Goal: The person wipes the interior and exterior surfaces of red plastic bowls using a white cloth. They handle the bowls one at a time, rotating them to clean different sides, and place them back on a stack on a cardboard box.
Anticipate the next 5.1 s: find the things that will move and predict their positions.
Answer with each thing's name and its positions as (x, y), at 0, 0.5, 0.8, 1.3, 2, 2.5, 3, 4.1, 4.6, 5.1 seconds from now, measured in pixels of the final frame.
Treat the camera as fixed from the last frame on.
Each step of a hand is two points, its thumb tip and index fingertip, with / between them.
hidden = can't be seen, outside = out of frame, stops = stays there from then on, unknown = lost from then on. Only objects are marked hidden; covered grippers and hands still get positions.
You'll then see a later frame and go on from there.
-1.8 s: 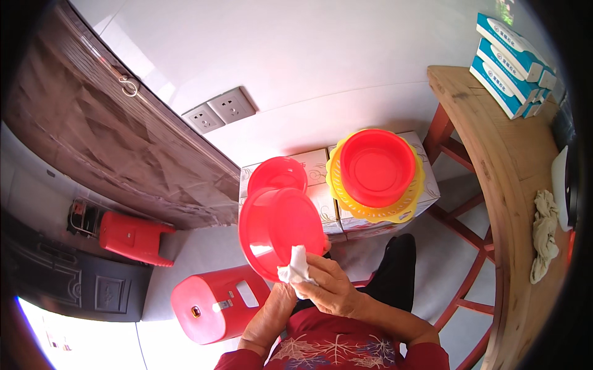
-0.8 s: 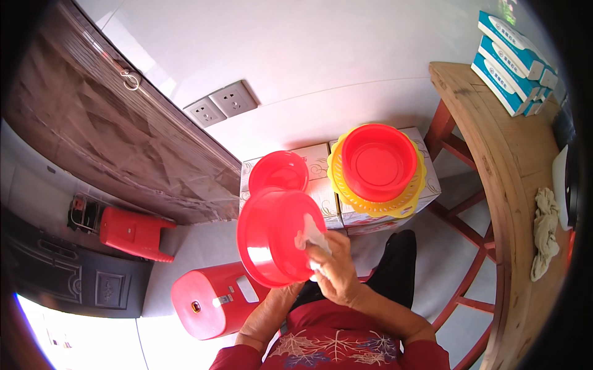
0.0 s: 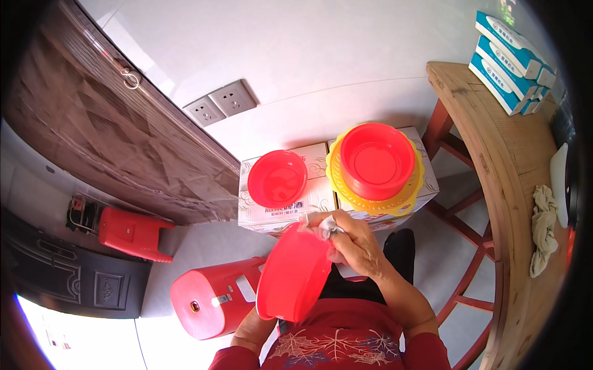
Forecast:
red plastic bowl: (296, 272) (269, 225) (289, 230) (290, 226) (266, 174) (278, 178) stops
crumpled white cloth: (325, 229) (309, 273) (305, 217) (308, 240) (327, 262) (327, 264) (341, 262) (350, 270) stops
left hand: (300, 242)/(310, 224) (279, 226)/(297, 216) (320, 231)/(319, 213) (304, 241)/(315, 231) (247, 188)/(244, 189) (253, 187)/(237, 186) (343, 160)/(330, 160) (335, 148)/(324, 154) (374, 189)/(373, 183) (370, 185)/(376, 175)
right hand: (334, 233)/(318, 228) (310, 267)/(306, 251) (311, 244)/(303, 220) (315, 261)/(308, 246) (334, 266)/(325, 256) (333, 269)/(326, 259) (346, 268)/(341, 256) (354, 276)/(350, 262) stops

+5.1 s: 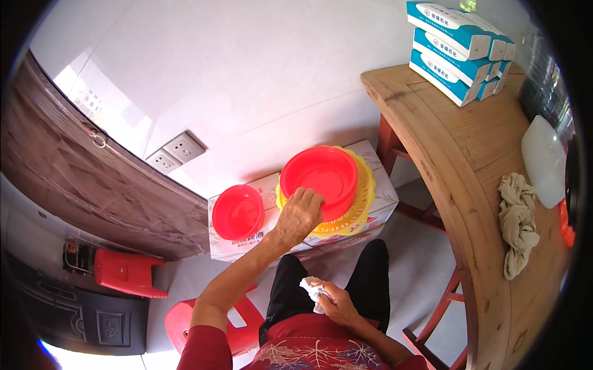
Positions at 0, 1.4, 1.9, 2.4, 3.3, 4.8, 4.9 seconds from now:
red plastic bowl: (319, 179) (275, 253) (290, 271) (289, 267) (275, 269) stops
crumpled white cloth: (314, 291) (286, 259) (310, 247) (267, 295) (266, 271) (267, 256) (284, 243)
left hand: (318, 209)/(321, 200) (281, 281)/(279, 275) (276, 299)/(279, 294) (301, 305)/(292, 288) (290, 301)/(280, 283) (259, 278)/(266, 269) (262, 282)/(269, 274)
right hand: (318, 297)/(313, 284) (285, 259)/(283, 246) (303, 249)/(299, 234) (272, 294)/(268, 287) (271, 283)/(265, 268) (270, 270)/(260, 253) (282, 256)/(275, 238)

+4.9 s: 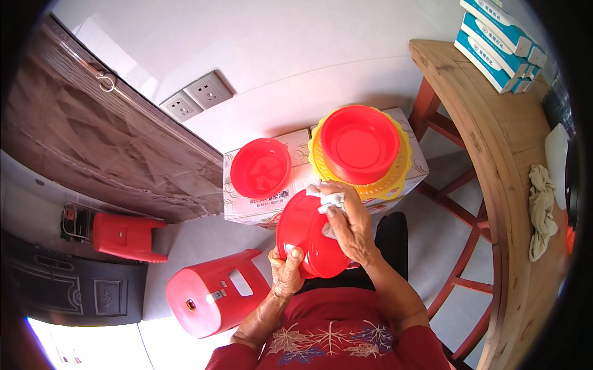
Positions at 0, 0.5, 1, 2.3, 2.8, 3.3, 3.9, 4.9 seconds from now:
red plastic bowl: (313, 233) (313, 239) (322, 240) (322, 247) (315, 231) (331, 241) (327, 249) (326, 248)
crumpled white cloth: (328, 203) (317, 230) (341, 215) (330, 218) (292, 250) (346, 199) (346, 207) (343, 208)
left hand: (295, 247)/(301, 238) (319, 266)/(315, 261) (325, 274)/(320, 271) (335, 280)/(327, 263) (318, 264)/(309, 259) (336, 283)/(331, 272) (333, 294)/(323, 283) (331, 287)/(326, 265)
right hand: (323, 217)/(318, 195) (321, 243)/(316, 229) (337, 223)/(336, 212) (326, 225)/(328, 214) (297, 270)/(291, 258) (338, 204)/(339, 200) (342, 212)/(336, 206) (337, 214)/(340, 206)

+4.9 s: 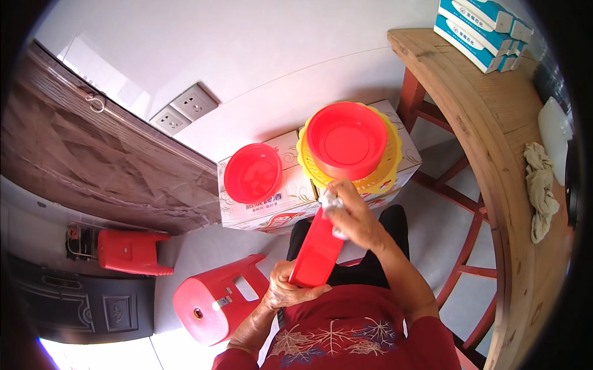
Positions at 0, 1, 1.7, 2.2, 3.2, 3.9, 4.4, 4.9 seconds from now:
red plastic bowl: (319, 247) (304, 234) (313, 232) (296, 222) (300, 217) (308, 222) (310, 227) (315, 220)
crumpled white cloth: (332, 205) (342, 206) (286, 232) (320, 238) (309, 271) (327, 227) (326, 243) (299, 257)
left hand: (328, 285)/(320, 263) (293, 261)/(284, 227) (269, 234)/(291, 219) (254, 227)/(273, 208) (301, 238)/(280, 213) (290, 248)/(279, 224) (289, 252)/(278, 225) (290, 247)/(279, 224)
right hand: (326, 212)/(329, 204) (338, 208)/(336, 201) (291, 235)/(284, 222) (321, 246)/(316, 224) (309, 264)/(307, 249) (325, 238)/(326, 218) (327, 251)/(323, 243) (301, 269)/(296, 250)

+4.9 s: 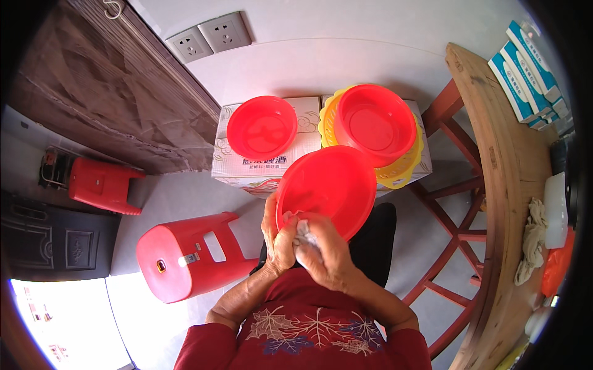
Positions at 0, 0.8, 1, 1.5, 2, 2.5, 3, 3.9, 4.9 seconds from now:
red plastic bowl: (326, 196) (317, 204) (326, 203) (317, 205) (320, 204) (321, 202) (321, 209) (319, 203) (323, 202)
crumpled white cloth: (302, 232) (307, 239) (318, 239) (327, 225) (316, 231) (326, 202) (315, 200) (283, 221) (292, 195)
left hand: (293, 219)/(284, 190) (284, 202)/(288, 183) (297, 198)/(288, 164) (285, 207)/(276, 178) (291, 206)/(281, 175) (285, 204)/(285, 179) (273, 205)/(287, 190) (247, 201)/(283, 200) (261, 204)/(283, 188)
right hand: (299, 246)/(301, 224) (305, 253)/(299, 240) (317, 244)/(312, 238) (328, 246)/(326, 233) (320, 238)/(309, 228) (326, 225)/(322, 194) (314, 217)/(311, 201) (288, 223)/(282, 205) (293, 193)/(297, 179)

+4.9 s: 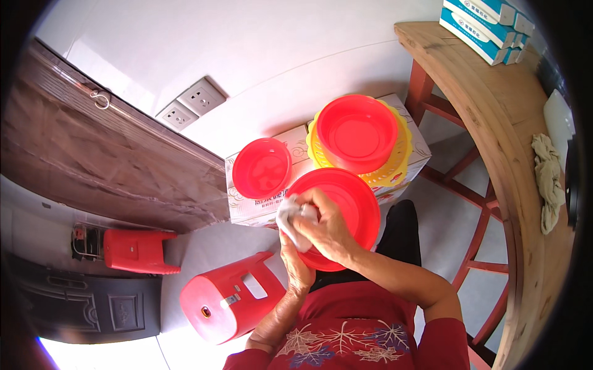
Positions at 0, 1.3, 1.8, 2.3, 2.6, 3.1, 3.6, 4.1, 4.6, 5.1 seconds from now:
red plastic bowl: (331, 219) (335, 246) (338, 232) (334, 232) (333, 233) (333, 236) (330, 231) (330, 234) (323, 230) (334, 234)
crumpled white cloth: (295, 221) (308, 272) (307, 222) (303, 229) (330, 195) (307, 207) (298, 227) (299, 234) (300, 240) (288, 217)
left hand: (274, 236)/(292, 217) (279, 234)/(309, 231) (286, 238)/(300, 220) (289, 237)/(298, 219) (298, 238)/(298, 213) (289, 239)/(298, 218) (279, 238)/(297, 220) (279, 240)/(294, 223) (281, 243)/(288, 224) (287, 240)/(291, 217)
right hand: (295, 219)/(296, 206) (305, 277)/(301, 260) (300, 226)/(306, 209) (309, 240)/(297, 226) (326, 211)/(322, 188) (316, 215)/(310, 204) (306, 247)/(298, 224) (309, 252)/(299, 244) (313, 257)/(301, 250) (299, 232)/(289, 221)

